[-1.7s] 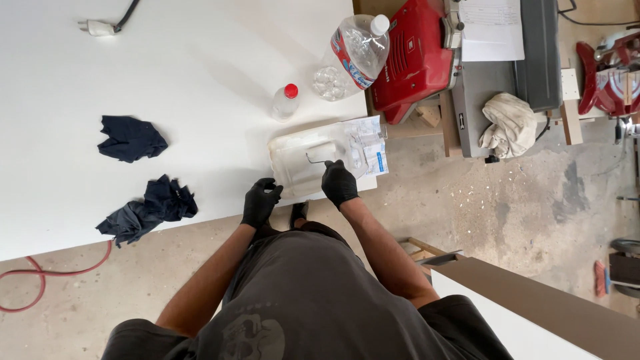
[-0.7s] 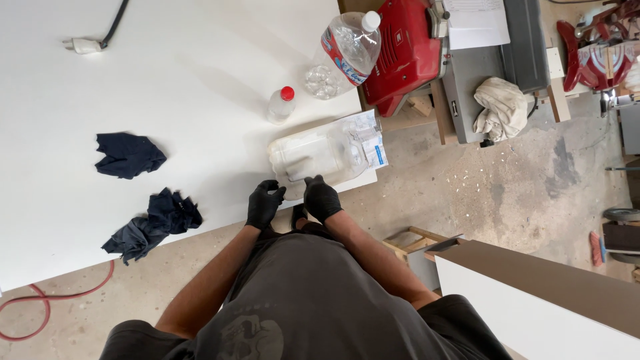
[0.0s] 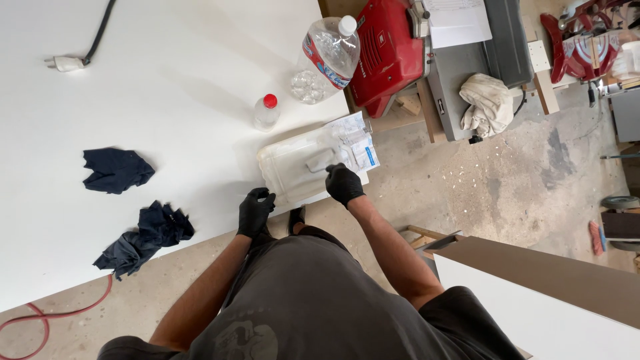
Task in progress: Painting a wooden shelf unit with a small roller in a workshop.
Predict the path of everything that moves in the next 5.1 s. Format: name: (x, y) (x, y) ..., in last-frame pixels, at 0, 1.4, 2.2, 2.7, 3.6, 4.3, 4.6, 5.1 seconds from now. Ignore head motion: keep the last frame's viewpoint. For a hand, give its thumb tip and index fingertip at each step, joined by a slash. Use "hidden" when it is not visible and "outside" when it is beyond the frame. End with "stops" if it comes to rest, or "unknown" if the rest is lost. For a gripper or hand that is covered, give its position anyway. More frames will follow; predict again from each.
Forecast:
small white paint roller: (320, 162) (282, 171) (434, 198) outside outside outside outside outside
left hand: (274, 192)/(267, 191) (275, 192)/(267, 191) (305, 188)/(309, 181) (511, 241)/(511, 244) outside outside outside outside
right hand: (331, 175)/(326, 172) (296, 185)/(292, 177) (439, 235)/(441, 222) outside outside outside outside outside

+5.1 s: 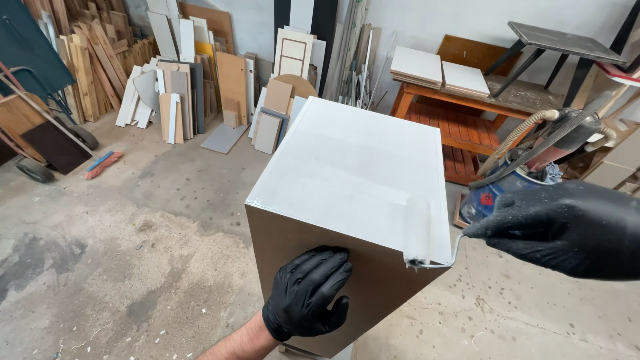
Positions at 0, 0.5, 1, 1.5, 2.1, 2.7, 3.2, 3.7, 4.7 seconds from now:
small white paint roller: (419, 234) (268, 188) (262, 188) (265, 194) (443, 244) (435, 240) (466, 217) (310, 181) (328, 156)
left hand: (344, 292)/(350, 268) (345, 292)/(350, 270) (346, 293)/(350, 271) (345, 292)/(351, 270) (334, 295)/(339, 272) (331, 291)/(335, 267) (332, 291)/(335, 267) (343, 290)/(348, 268) (338, 292)/(343, 266)
right hand: (490, 245)/(457, 227) (324, 199)/(304, 193) (313, 196)/(292, 194) (323, 205)/(302, 202) (520, 256)/(491, 249) (514, 247)/(488, 238) (553, 241)/(532, 218) (359, 193)/(342, 187) (376, 159)/(361, 156)

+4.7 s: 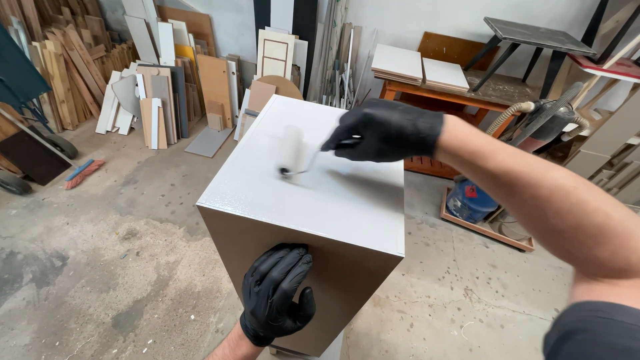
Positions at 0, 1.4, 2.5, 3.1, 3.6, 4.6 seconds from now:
small white paint roller: (291, 153) (287, 122) (359, 122) (397, 141) (341, 119) (346, 109)
left hand: (305, 286)/(309, 261) (302, 289)/(306, 265) (306, 285)/(311, 262) (299, 284)/(306, 264) (313, 285)/(319, 262) (321, 281)/(325, 252)
right hand: (339, 154)/(324, 152) (329, 126)/(324, 123) (397, 130)/(384, 126) (430, 147)/(418, 138) (379, 121)/(373, 115) (377, 116)/(371, 111)

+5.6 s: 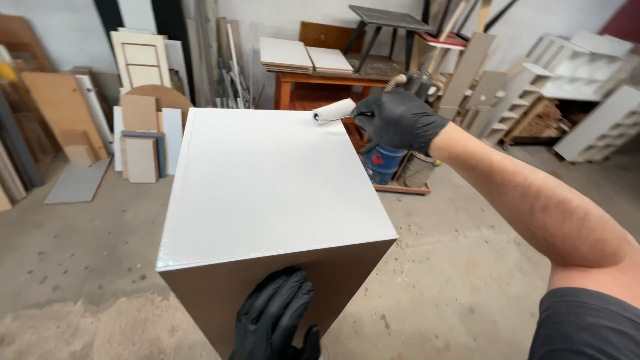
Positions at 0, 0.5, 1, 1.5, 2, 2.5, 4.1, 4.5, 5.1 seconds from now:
small white paint roller: (334, 112) (360, 194) (345, 181) (363, 227) (310, 124) (377, 115) (172, 151) (173, 117) (154, 126)
left hand: (307, 320)/(310, 280) outside/(288, 314) outside/(284, 313) (282, 358)/(285, 312) (285, 358)/(288, 312) outside/(285, 343) unknown
right hand: (359, 120)/(358, 118) (385, 215)/(398, 228) (362, 205)/(385, 227) (392, 280)/(385, 258) (335, 137)/(342, 152) (420, 135)/(407, 121) (163, 135)/(151, 147) (170, 106)/(158, 116) (137, 118)/(136, 122)

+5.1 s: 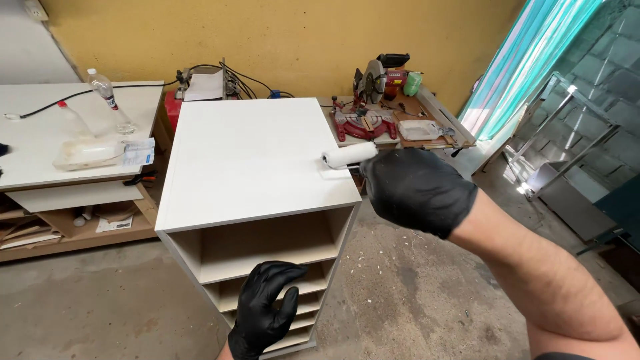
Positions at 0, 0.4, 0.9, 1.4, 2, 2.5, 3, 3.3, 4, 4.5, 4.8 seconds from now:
small white paint roller: (349, 156) (306, 112) (300, 99) (336, 163) (373, 184) (245, 201) (327, 195) (173, 204) (379, 182) (274, 178) (178, 193)
left hand: (293, 287)/(302, 272) (287, 264)/(296, 253) (286, 259)/(295, 249) (283, 259)/(290, 249) (282, 253)/(291, 245) (278, 252)/(285, 242) (288, 246)/(297, 238) (288, 247)/(295, 238) (280, 250)/(287, 245) (283, 248)/(287, 253) (286, 247)/(289, 243)
right hand: (376, 179)/(379, 187) (349, 142)/(343, 139) (328, 118)/(325, 122) (366, 207)/(359, 194) (439, 207)/(410, 193) (316, 199)/(277, 190) (379, 182)/(361, 176) (244, 185)/(215, 195) (435, 170)/(413, 166) (343, 182)/(307, 170) (244, 181)/(215, 183)

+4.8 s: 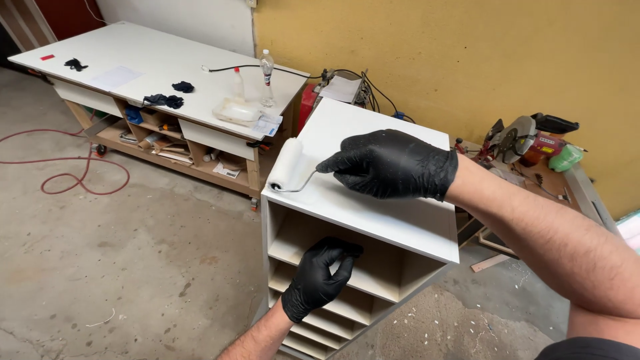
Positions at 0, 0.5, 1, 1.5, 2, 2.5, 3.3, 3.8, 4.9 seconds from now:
small white paint roller: (286, 165) (473, 213) (330, 155) (422, 188) (426, 175) (329, 142) (383, 142) (375, 142) (342, 119)
left hand: (349, 257)/(354, 256) (344, 259)/(353, 254) (348, 258)/(339, 270) (345, 258)/(349, 260) (343, 256)/(348, 258) (345, 256)/(336, 271) stops
right hand: (343, 179)/(318, 170) (548, 243)/(522, 221) (381, 166)/(361, 160) (484, 214)/(458, 197) (483, 195)/(461, 180) (378, 149)/(359, 146) (433, 153)/(414, 147) (422, 154)/(405, 146) (387, 127)/(374, 123)

